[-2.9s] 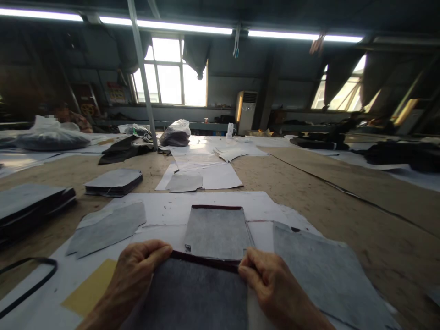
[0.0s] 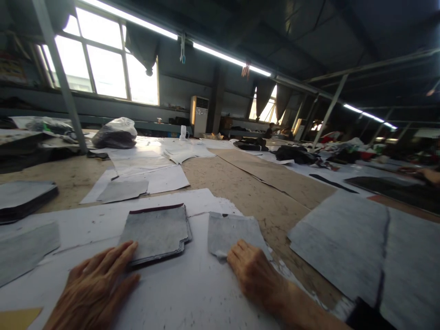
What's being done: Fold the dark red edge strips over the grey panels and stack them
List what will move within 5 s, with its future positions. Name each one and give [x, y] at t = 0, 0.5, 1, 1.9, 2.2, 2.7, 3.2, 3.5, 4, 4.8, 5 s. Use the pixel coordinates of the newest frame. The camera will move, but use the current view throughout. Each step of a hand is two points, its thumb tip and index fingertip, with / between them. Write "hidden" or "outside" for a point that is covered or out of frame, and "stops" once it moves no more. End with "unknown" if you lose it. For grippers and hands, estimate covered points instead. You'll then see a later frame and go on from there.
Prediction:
grey panel with dark red edge: [236, 236] [209, 283] outside outside outside outside outside outside outside outside outside
left hand: [129, 274]/[134, 247] [139, 295]/[147, 274] [152, 325]/[166, 298] [153, 314]/[171, 317] [146, 319]/[169, 321] [154, 326]/[170, 325] [141, 311]/[157, 283] [180, 312]/[191, 317] [173, 319]/[200, 312] outside/[203, 313] outside/[201, 313]

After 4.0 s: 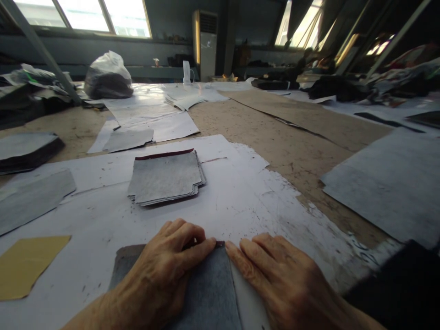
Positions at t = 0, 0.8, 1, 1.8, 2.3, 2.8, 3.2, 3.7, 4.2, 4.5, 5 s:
grey panel with dark red edge: [189, 295] [183, 288] [182, 290] [183, 294] [165, 297] [149, 296] [144, 290] [141, 288] [139, 288] [138, 293] [135, 287]
left hand: [193, 251]/[222, 247] [206, 268]/[224, 247] [202, 261]/[222, 247] [194, 257]/[218, 227] [134, 246]/[157, 238] [131, 252]/[156, 252] [129, 258]/[154, 256] [119, 246]/[139, 245] [110, 255]/[134, 257] [110, 258]/[138, 253] [91, 257]/[116, 252]
right hand: [255, 271]/[229, 248] [252, 252]/[228, 238] [248, 256]/[223, 240] [240, 256]/[219, 240] [239, 252]/[218, 237] [182, 257]/[167, 249] [168, 252]/[159, 249] [167, 249]/[145, 237] [163, 252]/[136, 240] [148, 262]/[140, 267] [156, 253]/[142, 249]

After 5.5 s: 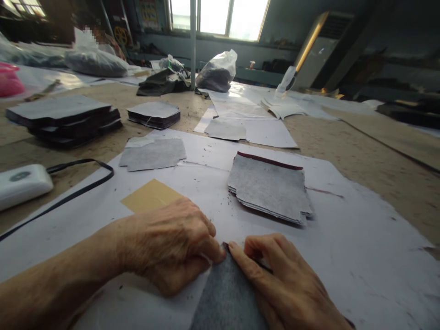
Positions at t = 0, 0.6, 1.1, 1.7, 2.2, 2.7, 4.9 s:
grey panel with dark red edge: [242, 303] [241, 304] [241, 308] [249, 310] [254, 320] [255, 295] [292, 217]
left hand: [199, 262]/[194, 269] [202, 262]/[195, 268] [200, 263]/[194, 271] [212, 247]/[214, 250] [237, 254]/[231, 258] [233, 236]/[223, 244] [214, 174]/[211, 192]
right hand: [257, 276]/[233, 243] [252, 277]/[224, 245] [246, 276]/[224, 255] [261, 268]/[244, 252] [262, 262]/[260, 269] [270, 257]/[290, 288] [341, 177]/[318, 177]

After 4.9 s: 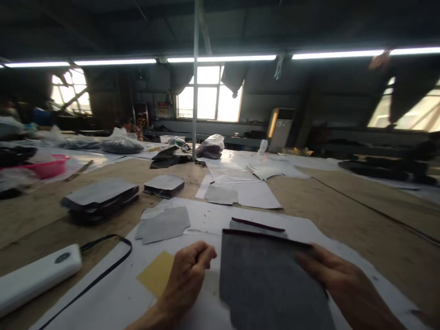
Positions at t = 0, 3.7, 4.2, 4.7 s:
grey panel with dark red edge: [272, 282] [259, 250] stops
grey panel with dark red edge: [221, 194] [225, 169] [241, 234] outside
left hand: [214, 246]/[213, 262] [237, 295]/[229, 305] [217, 256]/[218, 266] outside/[272, 313]
right hand: [293, 245]/[286, 243] [238, 171]/[242, 171] unknown

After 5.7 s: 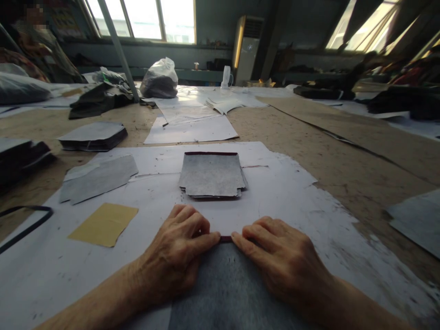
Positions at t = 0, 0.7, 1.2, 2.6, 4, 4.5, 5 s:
grey panel with dark red edge: [230, 289] [230, 289] [223, 283] [218, 271] [212, 264] [213, 266] [209, 267]
left hand: [203, 240]/[226, 241] [200, 245]/[222, 246] [193, 231]/[213, 231] [169, 246]/[181, 254] [163, 258]/[173, 264] [162, 259]/[173, 265] [160, 260]/[170, 264]
right hand: [249, 245]/[234, 239] [246, 256]/[234, 253] [235, 249]/[226, 256] [222, 250]/[205, 248] [214, 245]/[190, 236] [218, 246]/[197, 229] [202, 236]/[187, 235]

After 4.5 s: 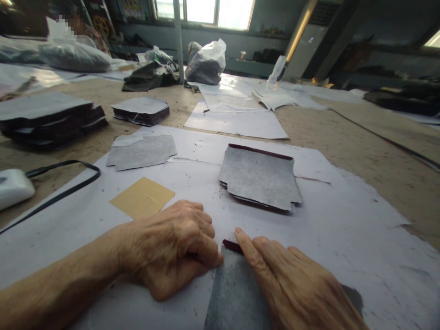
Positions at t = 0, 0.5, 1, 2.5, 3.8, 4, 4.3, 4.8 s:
grey panel with dark red edge: [265, 301] [261, 300] [295, 329] [319, 329] outside outside outside outside
right hand: [271, 274]/[242, 241] [252, 253]/[230, 244] outside/[319, 305] outside/[362, 298] outside/[354, 296] outside/[369, 299] [405, 329]/[338, 284] [352, 288]/[351, 300]

